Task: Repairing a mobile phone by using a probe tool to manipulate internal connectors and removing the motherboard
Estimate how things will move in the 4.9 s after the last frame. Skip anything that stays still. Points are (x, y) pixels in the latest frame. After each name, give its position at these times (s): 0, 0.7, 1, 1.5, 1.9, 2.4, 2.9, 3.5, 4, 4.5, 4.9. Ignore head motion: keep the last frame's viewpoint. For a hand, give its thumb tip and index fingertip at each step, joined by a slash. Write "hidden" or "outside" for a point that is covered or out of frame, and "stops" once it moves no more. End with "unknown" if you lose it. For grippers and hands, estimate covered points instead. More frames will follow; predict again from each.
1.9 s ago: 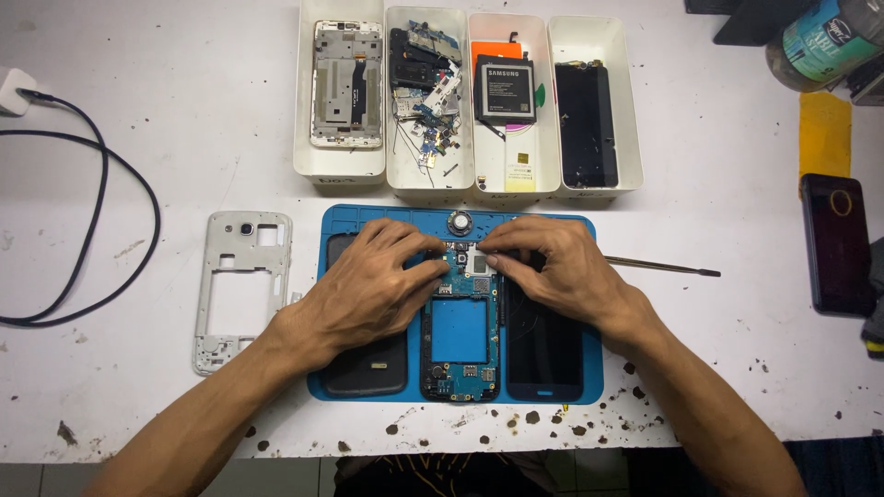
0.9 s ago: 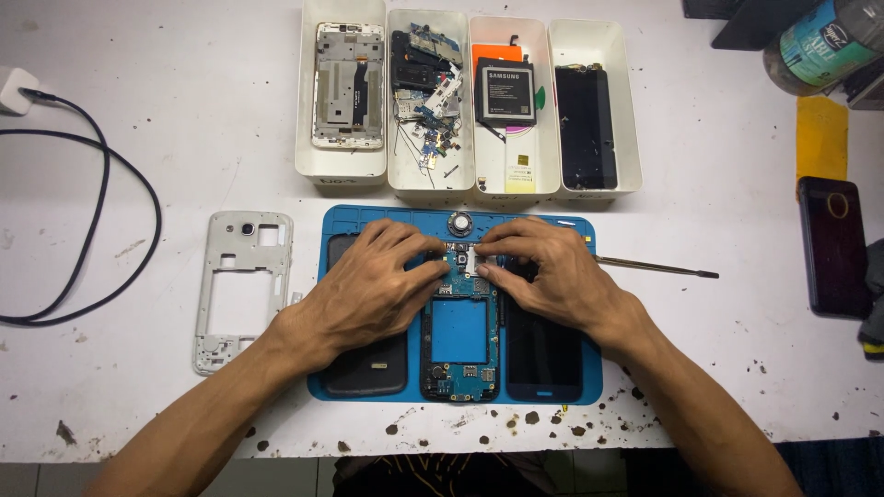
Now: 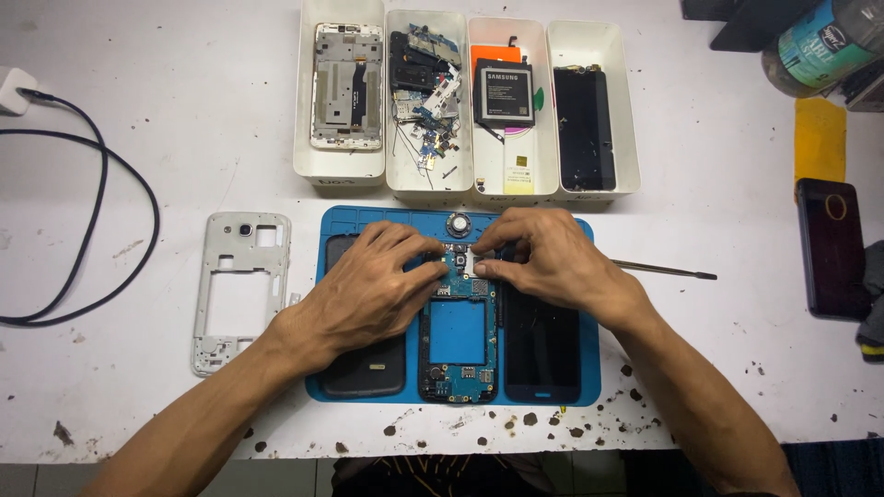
phone chassis with blue motherboard: (459, 324) (457, 322) (457, 325) (458, 324) (460, 325) (459, 325) (459, 325) (458, 333) (461, 341) stops
small silver-white speaker module: (474, 262) (470, 260) (469, 263) (477, 263) (481, 263) (482, 259) (480, 260) (482, 268) (493, 250) (490, 276) (487, 279)
left hand: (431, 279)/(439, 274) (432, 279)/(441, 273) (433, 282)/(452, 268) (429, 282)/(453, 273) (433, 281)/(457, 270) (447, 281)/(457, 248) (445, 280)/(449, 245) (447, 282)/(446, 253) (449, 298)/(447, 255) (453, 318)/(446, 260) (457, 325)/(449, 255)
right hand: (480, 266)/(474, 250) (478, 269)/(471, 265) (478, 272)/(471, 267) (487, 274)/(476, 254) (479, 274)/(473, 247) (478, 269)/(477, 239) (475, 278)/(479, 242) (478, 285)/(481, 250) (483, 259)/(478, 243) (487, 272)/(483, 252) (487, 280)/(486, 249)

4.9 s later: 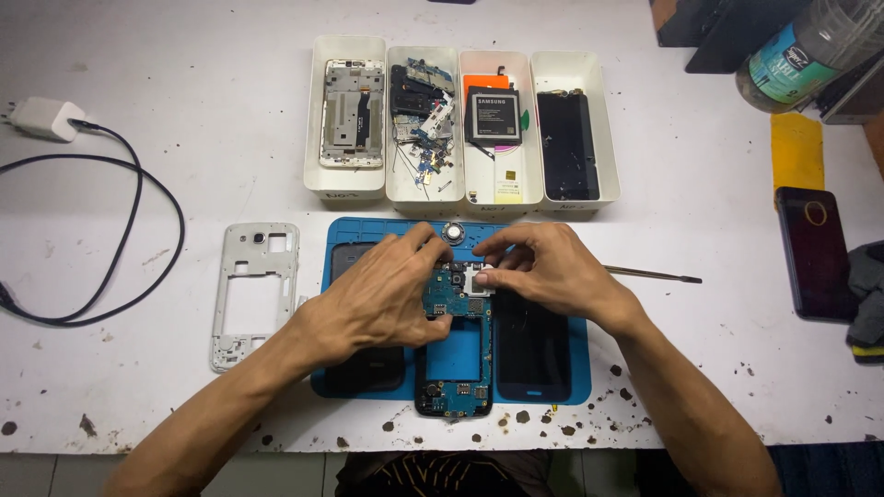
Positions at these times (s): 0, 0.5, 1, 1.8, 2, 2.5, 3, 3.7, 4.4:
phone chassis with blue motherboard: (454, 340) (448, 328) (445, 324) (452, 311) (450, 309) (452, 311) (446, 298) stops
small silver-white speaker module: (478, 280) (475, 269) (474, 267) (474, 254) (473, 250) (477, 253) (470, 242) (471, 242) (478, 244)
left hand: (449, 322)/(443, 259) (440, 307)/(455, 227) (438, 307)/(453, 233) (439, 297)/(449, 233) (439, 294)/(445, 229) (441, 295)/(450, 232) (435, 283)/(439, 217) (434, 280)/(440, 212) (441, 286)/(446, 219)
right hand: (476, 281)/(477, 253) (480, 263)/(478, 243) (478, 263)/(475, 247) (476, 254)/(482, 223) (472, 248)/(464, 237) (475, 244)/(470, 248) (477, 239)/(459, 236) (485, 236)/(468, 243) (458, 261)/(467, 243)

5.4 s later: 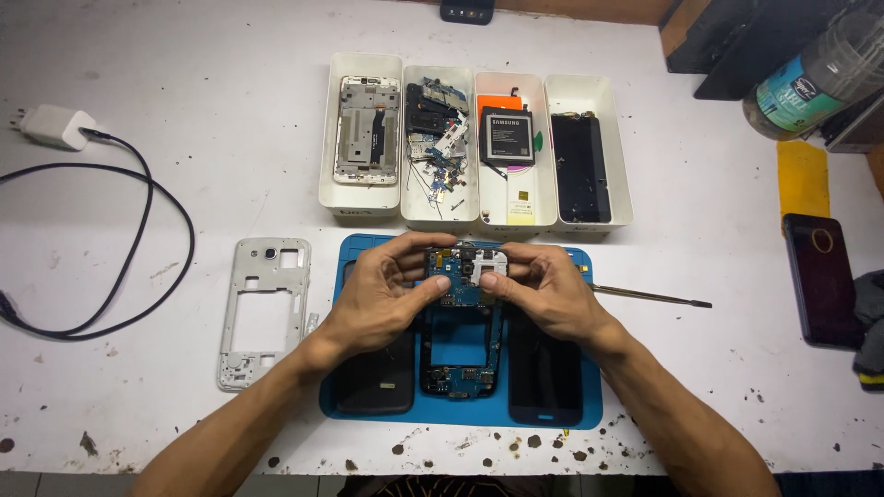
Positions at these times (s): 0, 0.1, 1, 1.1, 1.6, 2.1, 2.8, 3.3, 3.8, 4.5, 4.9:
phone chassis with blue motherboard: (461, 323) (460, 323) (457, 327) (457, 326) (458, 328) (461, 330) (440, 325) (451, 331) (455, 341) (455, 341) (464, 342)
small silver-white speaker module: (488, 266) (488, 266) (484, 273) (484, 272) (484, 271) (486, 272) (453, 267) (473, 269) (475, 283) (483, 301) (483, 301)
left hand: (445, 281)/(456, 235) (446, 281)/(456, 237) (444, 282)/(454, 239) (444, 282)/(456, 240) (445, 284)/(454, 244) (448, 285)/(458, 246) (408, 287)/(418, 247) (438, 311)/(442, 256) (447, 323)/(453, 262) (370, 422)/(372, 388) (381, 422)/(386, 404)
right hand: (477, 275)/(471, 270) (475, 274)/(468, 270) (491, 288)/(476, 279) (490, 285)/(473, 277) (491, 274)/(470, 276) (483, 283)/(481, 285) (502, 324)/(495, 312) (499, 350)/(502, 321) (502, 358)/(501, 323) (495, 400)/(478, 344) (492, 418)/(484, 345)

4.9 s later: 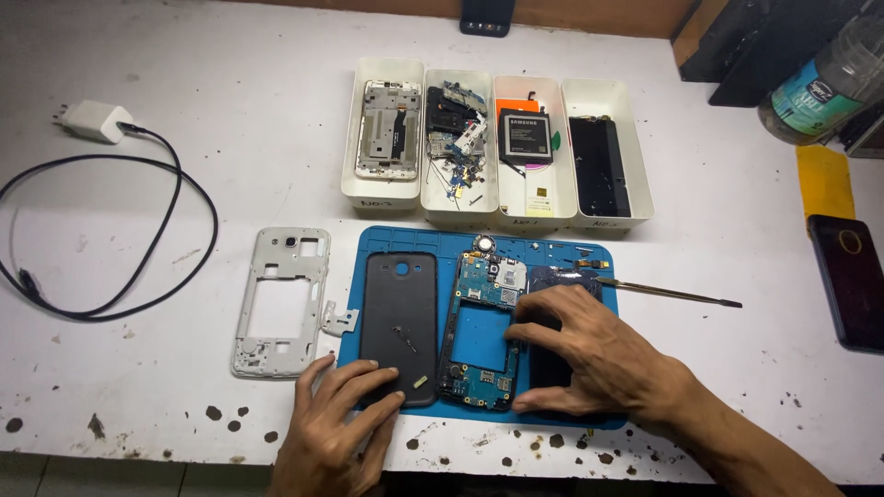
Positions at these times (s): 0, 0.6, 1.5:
left hand: (396, 415)/(402, 396) (392, 410)/(396, 397) (435, 270)/(431, 263)
right hand: (513, 412)/(504, 336) (497, 425)/(495, 377) (529, 354)/(524, 316)

